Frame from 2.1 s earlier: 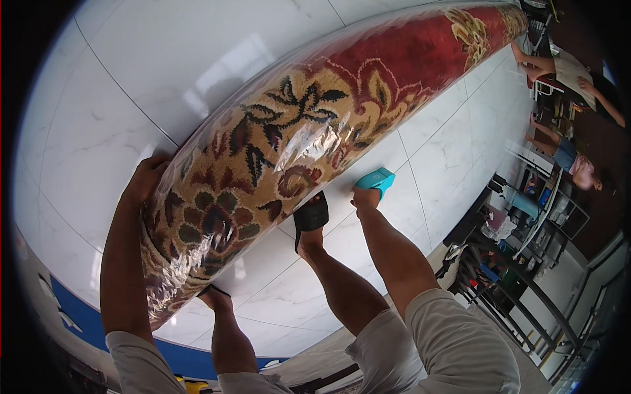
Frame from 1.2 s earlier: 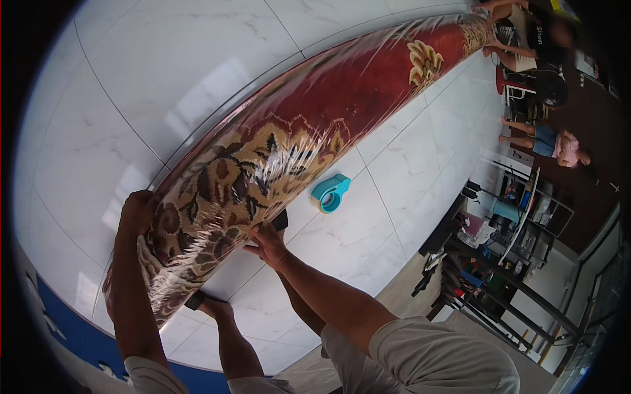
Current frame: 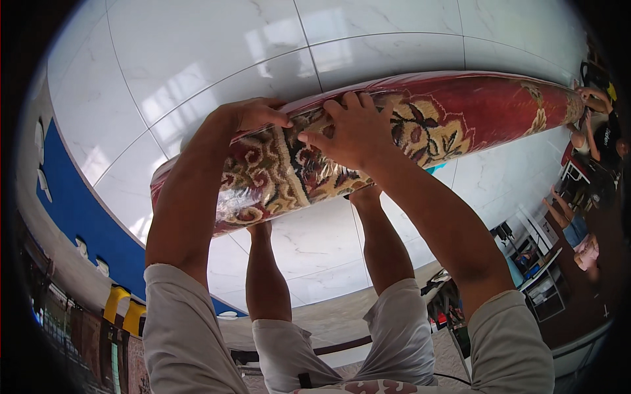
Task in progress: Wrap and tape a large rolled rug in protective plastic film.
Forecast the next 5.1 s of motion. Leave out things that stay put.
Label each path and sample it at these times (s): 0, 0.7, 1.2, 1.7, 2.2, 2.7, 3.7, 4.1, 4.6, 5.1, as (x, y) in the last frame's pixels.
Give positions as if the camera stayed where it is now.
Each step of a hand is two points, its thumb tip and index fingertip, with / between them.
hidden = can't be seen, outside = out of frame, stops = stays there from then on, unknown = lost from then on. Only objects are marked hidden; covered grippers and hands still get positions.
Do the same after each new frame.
teal tape dispenser: (434, 168) (434, 168) (434, 168) (434, 168) (434, 168) (434, 168) (436, 185) (433, 190) (364, 95) (304, 83)
left hand: (290, 122)/(291, 111) (290, 124)/(283, 100) (285, 129)/(273, 95) (279, 128)/(270, 97) (278, 128)/(269, 100) (275, 121)/(266, 97) (254, 124)/(259, 101) (277, 126)/(279, 94) (277, 97)/(289, 92) (250, 73)/(277, 79)
right hand: (309, 140)/(334, 104) (315, 133)/(324, 93) (306, 135)/(321, 95) (416, 111)/(421, 90) (459, 100)/(466, 86) (434, 110)/(440, 91) (428, 193)/(424, 191) (418, 199)/(418, 184) (351, 111)/(352, 97) (302, 103)/(305, 92)

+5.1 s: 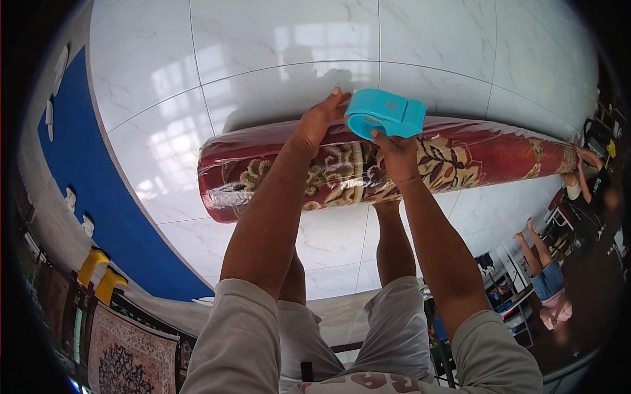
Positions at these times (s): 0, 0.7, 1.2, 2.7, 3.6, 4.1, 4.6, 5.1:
teal tape dispenser: (385, 115) (367, 103) (377, 122) (356, 132) (360, 130) (369, 127) (365, 142) (377, 116)
left hand: (341, 91)/(352, 100) (354, 129)/(360, 122) (329, 118)/(344, 104) (328, 100)/(342, 105) (333, 110)/(344, 112) (338, 108)/(348, 113) (346, 112)/(352, 117) (345, 98)/(352, 101)
right hand: (376, 129)/(378, 120) (373, 116)/(372, 105) (371, 148)/(374, 108) (366, 153)/(371, 127) (372, 151)/(372, 129) (381, 142)/(378, 131) (389, 137)/(379, 137) (389, 143)/(385, 102)

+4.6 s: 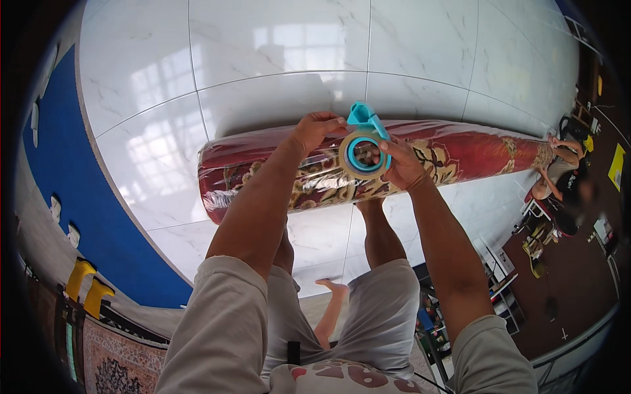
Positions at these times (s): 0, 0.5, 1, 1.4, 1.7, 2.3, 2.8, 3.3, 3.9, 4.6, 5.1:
teal tape dispenser: (364, 146) (374, 121) (373, 101) (373, 104) (374, 106) (361, 104) (376, 123) (349, 152) (346, 157) (361, 189) (366, 177)
rolled red floral rug in plastic film: (389, 160) (389, 160) (389, 160) (389, 160) (389, 160) (389, 160) (389, 160) (389, 160) (389, 160) (389, 160) (381, 184)
left hand: (343, 117)/(347, 121) (344, 105)/(349, 107) (359, 106)/(361, 102) (367, 122)/(370, 116) (367, 123)/(367, 120) (337, 99)/(341, 103) (311, 84)/(312, 83) (322, 93)/(316, 93) (329, 94)/(314, 99) (341, 119)/(333, 119) (316, 173)/(313, 149)
right hand: (383, 141)/(374, 140) (383, 146)/(379, 109) (379, 120)/(382, 97) (382, 124)/(384, 99) (377, 123)/(382, 99) (372, 121)/(377, 100) (386, 150)/(396, 126) (341, 172)/(355, 155) (334, 174)/(355, 165) (373, 177)/(361, 176) (381, 160)/(369, 168)

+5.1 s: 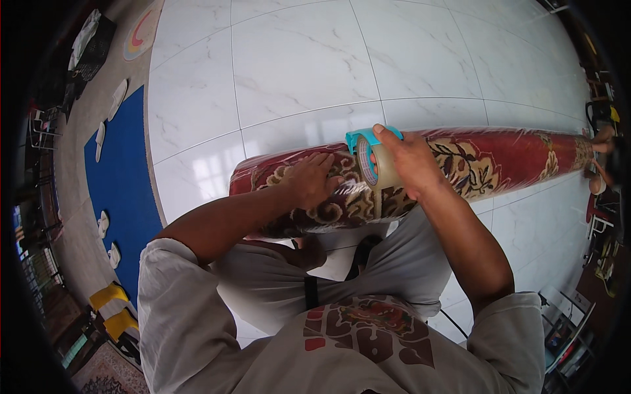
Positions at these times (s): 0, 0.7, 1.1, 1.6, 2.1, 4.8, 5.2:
teal tape dispenser: (375, 155) (372, 174) (368, 184) (369, 189) (374, 201) (513, 227) (541, 201)
rolled red floral rug in plastic film: (399, 172) (402, 173) (517, 157) stops
left hand: (337, 180)/(333, 161) (327, 151)/(322, 146) (332, 156)/(348, 140) (354, 170)/(375, 156) (354, 184)/(381, 169) (505, 220)/(505, 210) (492, 166)/(485, 164)
right hand: (379, 126)/(378, 149) (372, 153)/(369, 172) (366, 169)/(362, 180) (366, 173)/(370, 188) (375, 186)/(381, 206) (524, 260)/(526, 239) (552, 229)/(547, 213)

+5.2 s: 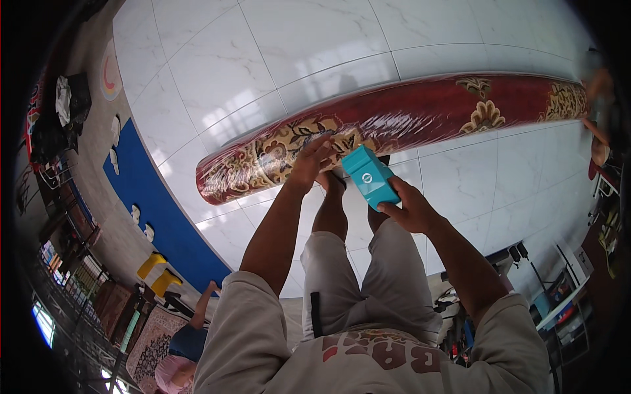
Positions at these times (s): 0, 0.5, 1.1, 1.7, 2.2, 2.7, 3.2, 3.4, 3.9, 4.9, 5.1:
teal tape dispenser: (371, 177) (424, 145) (437, 121) (419, 151) (408, 157) (403, 152) (404, 150) (403, 149) (402, 148) (457, 109) (469, 105)
left hand: (328, 144)/(333, 137) (342, 115)/(331, 106) (333, 112)/(327, 111) (326, 107)/(321, 91) (329, 106)/(322, 101) (325, 107)/(317, 101) (328, 106)/(319, 102) (327, 106)/(320, 103) (328, 106)/(319, 104) (334, 107)/(325, 103) (333, 107)/(324, 103)
right hand: (383, 206)/(388, 187) (426, 174)/(429, 162) (426, 154)/(432, 143) (415, 184)/(424, 175) (408, 191)/(416, 176) (401, 185)/(411, 174) (401, 184)/(411, 172) (401, 183)/(410, 171) (399, 181)/(408, 170) (447, 122)/(462, 120) (458, 116)/(471, 119)

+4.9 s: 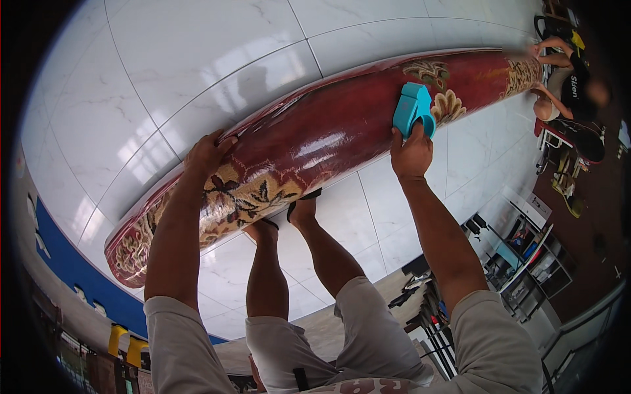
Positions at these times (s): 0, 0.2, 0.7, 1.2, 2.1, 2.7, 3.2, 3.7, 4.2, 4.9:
teal tape dispenser: (413, 111) (427, 103) stops
left hand: (236, 138)/(224, 132) (234, 139)/(222, 133) (235, 139)/(223, 134) (232, 137)/(220, 136) (246, 134)/(235, 126) (237, 139)/(224, 133) (244, 137)/(230, 123) (264, 127)/(253, 117) (274, 137)/(249, 115) (265, 123)/(256, 112)
right hand: (397, 129)/(417, 123) (410, 118)/(427, 119) (241, 173)/(239, 146) (315, 123)/(320, 99) (349, 108)/(362, 80) (355, 86)/(365, 69) (280, 119)/(291, 107) (287, 117)/(284, 97) (283, 128)/(284, 96) (279, 144)/(290, 111)

